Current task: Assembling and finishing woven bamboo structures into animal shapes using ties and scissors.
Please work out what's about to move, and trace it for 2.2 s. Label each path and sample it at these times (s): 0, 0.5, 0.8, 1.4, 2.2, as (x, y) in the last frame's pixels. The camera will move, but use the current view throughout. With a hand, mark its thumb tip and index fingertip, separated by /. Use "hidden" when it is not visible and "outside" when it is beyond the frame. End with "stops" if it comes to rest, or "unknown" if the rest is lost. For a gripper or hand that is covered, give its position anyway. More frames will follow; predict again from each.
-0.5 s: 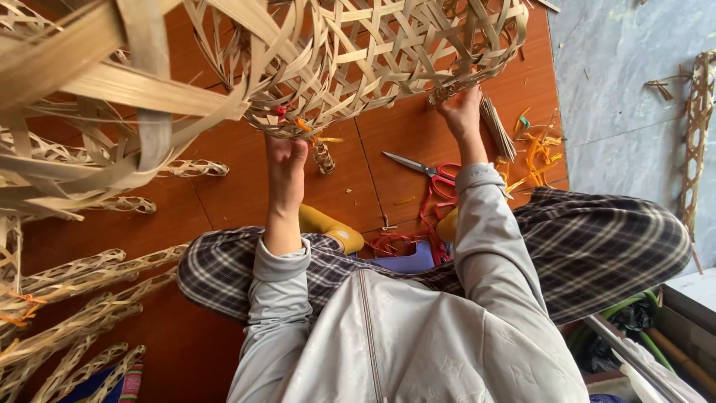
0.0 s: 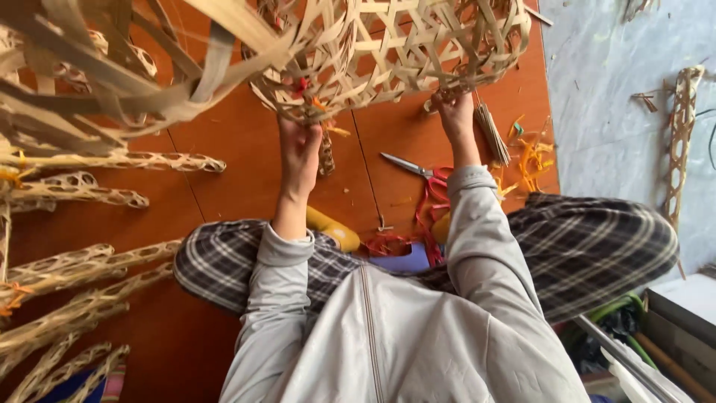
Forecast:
large woven bamboo animal frame: (364, 50) (358, 49) (366, 35) (343, 51) (300, 51)
left hand: (318, 117)/(296, 81) (331, 135)/(306, 101) (335, 130)/(324, 110) (281, 103)/(276, 91) (334, 147)/(323, 133)
right hand: (435, 86)/(446, 74) (457, 105)/(473, 91) (437, 98)/(456, 74) (411, 127)/(394, 155) (493, 143)/(498, 137)

